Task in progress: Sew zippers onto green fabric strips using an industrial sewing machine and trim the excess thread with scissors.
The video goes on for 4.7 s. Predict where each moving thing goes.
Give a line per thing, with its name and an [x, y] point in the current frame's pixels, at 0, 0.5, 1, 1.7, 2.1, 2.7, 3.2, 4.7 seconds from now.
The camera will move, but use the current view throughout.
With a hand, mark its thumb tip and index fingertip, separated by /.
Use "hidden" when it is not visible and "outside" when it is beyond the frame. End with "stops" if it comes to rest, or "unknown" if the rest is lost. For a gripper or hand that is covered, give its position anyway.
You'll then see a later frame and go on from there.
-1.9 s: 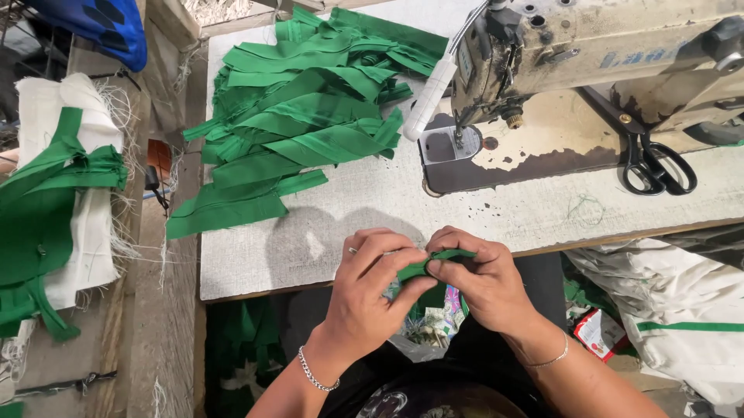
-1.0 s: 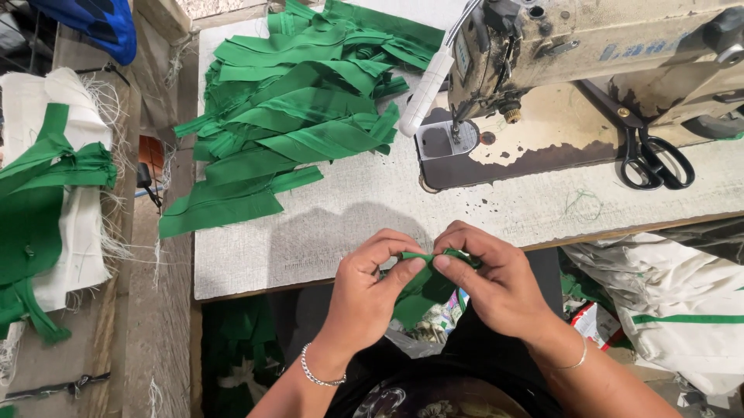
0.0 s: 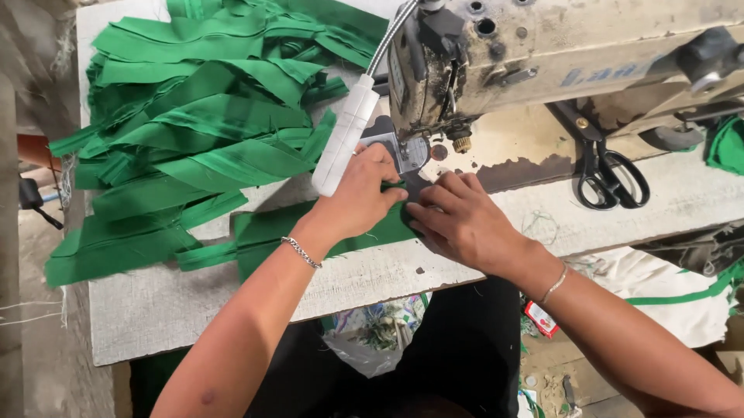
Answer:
green fabric strip with zipper: [300, 230] [298, 233] [291, 230] [289, 232] [287, 226] [287, 207] [287, 206] [294, 202]
left hand: [400, 196]/[392, 191] [397, 196]/[397, 187] [400, 183]/[393, 184] [394, 208]/[392, 206] [384, 220]/[390, 206] [385, 203]/[392, 184] [383, 204]/[389, 184] [388, 195]/[394, 174]
right hand: [413, 221]/[409, 212] [411, 223]/[404, 210] [407, 228]/[395, 213] [407, 231]/[396, 209] [409, 230]/[396, 212] [410, 210]/[400, 187] [437, 201]/[437, 185] [645, 176]/[662, 157]

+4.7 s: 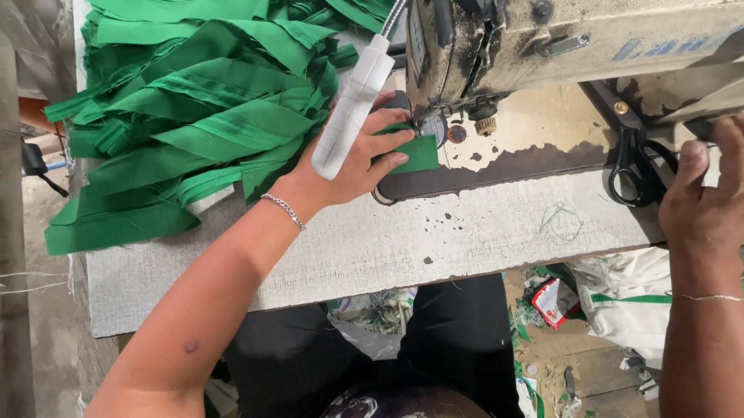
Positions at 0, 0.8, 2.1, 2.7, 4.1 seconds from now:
left hand: [403, 156]/[411, 134] [417, 173]/[409, 154] [398, 127]/[406, 127] [396, 127]/[405, 127] [414, 142]/[415, 141]
right hand: [697, 145]/[721, 123] [553, 153]/[532, 150] [419, 124]/[421, 126] [422, 135]/[417, 137] [426, 143]/[423, 138]

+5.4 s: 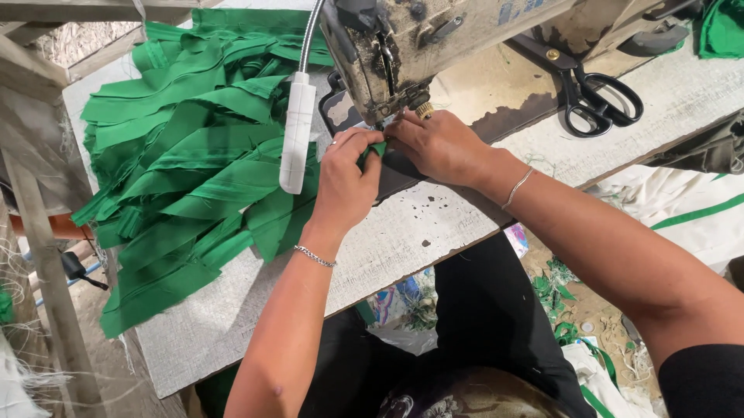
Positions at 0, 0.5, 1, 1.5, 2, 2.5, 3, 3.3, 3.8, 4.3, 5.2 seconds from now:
green fabric strip with zipper: [300, 207] [302, 196] [294, 192] [275, 191] [281, 186] [283, 160] [298, 159] [274, 188] [280, 163] [277, 157] [277, 155]
left hand: [373, 150]/[383, 142] [388, 149]/[386, 150] [373, 167]/[383, 163] [374, 179]/[370, 159] [371, 157]/[376, 153] [369, 140]/[368, 125] [376, 118]/[380, 114] [364, 137]/[373, 137] [375, 132]/[375, 130] [392, 159]/[378, 128] [385, 149]/[375, 109]
right hand: [391, 142]/[391, 136] [391, 151]/[393, 151] [410, 158]/[393, 152] [386, 158]/[369, 146] [383, 165]/[400, 162] unknown

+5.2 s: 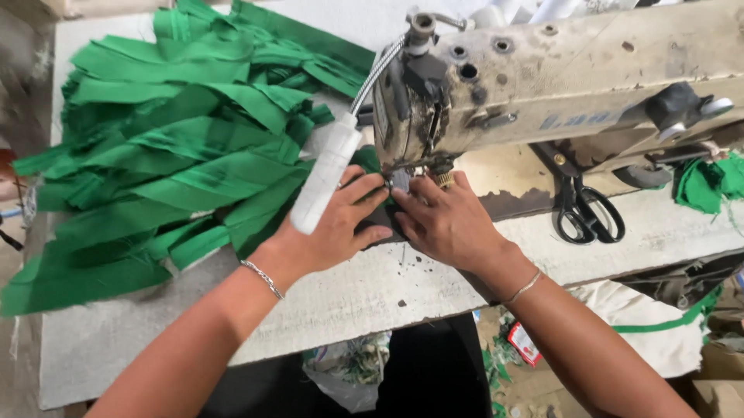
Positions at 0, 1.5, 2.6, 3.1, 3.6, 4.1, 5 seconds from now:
green fabric strip with zipper: [279, 209] [267, 208] [260, 213] [266, 202] [270, 201] [273, 195] [257, 322]
black-handled scissors: [567, 176] [567, 176] [567, 176] [567, 176] [561, 177] [568, 171] [543, 206]
left hand: [387, 235]/[388, 194] [382, 192]/[378, 194] [372, 214]/[374, 198] [373, 201]/[378, 177] [376, 202]/[379, 173] [382, 199]/[383, 165] [372, 336]/[325, 269]
right hand: [398, 217]/[396, 197] [399, 201]/[396, 193] [411, 208]/[397, 198] [577, 189]/[605, 175] [559, 206]/[564, 203] [576, 202]/[579, 195] [558, 251]/[556, 216]

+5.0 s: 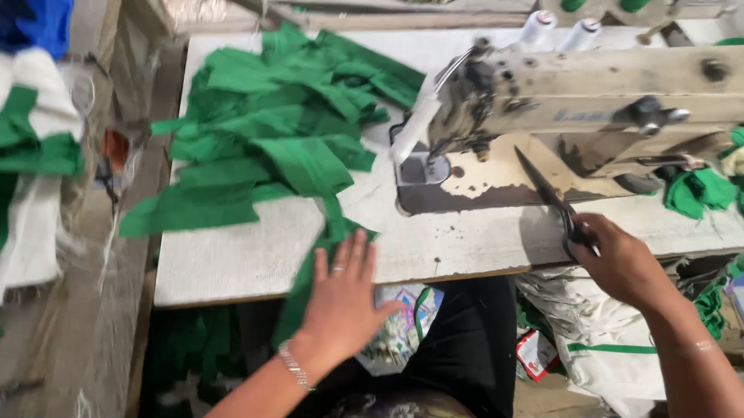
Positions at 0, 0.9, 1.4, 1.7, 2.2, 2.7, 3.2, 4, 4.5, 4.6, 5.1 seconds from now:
green fabric strip with zipper: [312, 279] [255, 313] [289, 281] [288, 278] [286, 272] [293, 276] [398, 284] [404, 277] [426, 277] [421, 275] [406, 380]
black-handled scissors: [563, 211] [445, 325] [475, 337] [473, 308] [477, 301] [493, 277] [529, 207] [515, 203] stops
left hand: [408, 303]/[373, 242] [358, 325]/[339, 274] [355, 305]/[389, 303] [352, 307]/[379, 305] [347, 308]/[369, 309] [363, 319]/[387, 292] [409, 266]/[427, 242] [404, 263]/[403, 224] [409, 259]/[411, 230] [403, 309]/[404, 302] [418, 373]/[411, 361]
right hand: [575, 249]/[573, 220] [448, 353]/[454, 325] [482, 372]/[464, 324] [486, 337]/[464, 299] [494, 339]/[476, 294] [498, 311]/[489, 265] [537, 256]/[548, 214] [401, 329]/[406, 281] [431, 334]/[436, 341] [437, 332]/[439, 340] [461, 368]/[470, 364]

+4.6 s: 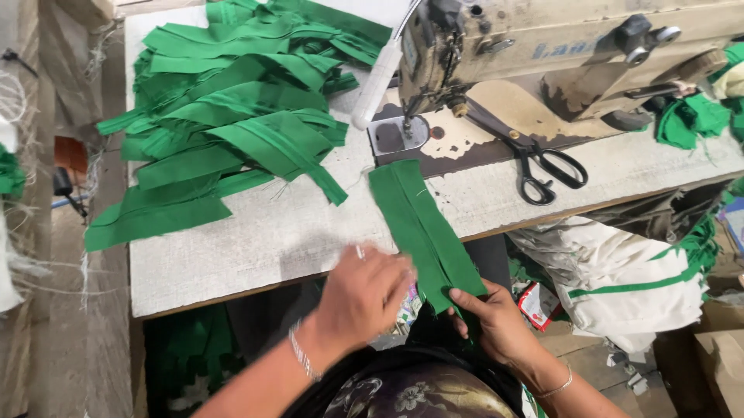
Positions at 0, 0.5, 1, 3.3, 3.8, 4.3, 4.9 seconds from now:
green fabric strip with zipper: [427, 238] [428, 344] [363, 305] hidden hidden [354, 281] [397, 254]
left hand: [415, 273]/[414, 266] [439, 336]/[430, 325] [367, 296]/[365, 283] outside outside [182, 311]/[173, 339] [358, 227]/[370, 237]
right hand: [451, 292]/[455, 300] [483, 324]/[491, 318] [368, 251]/[360, 248] unknown

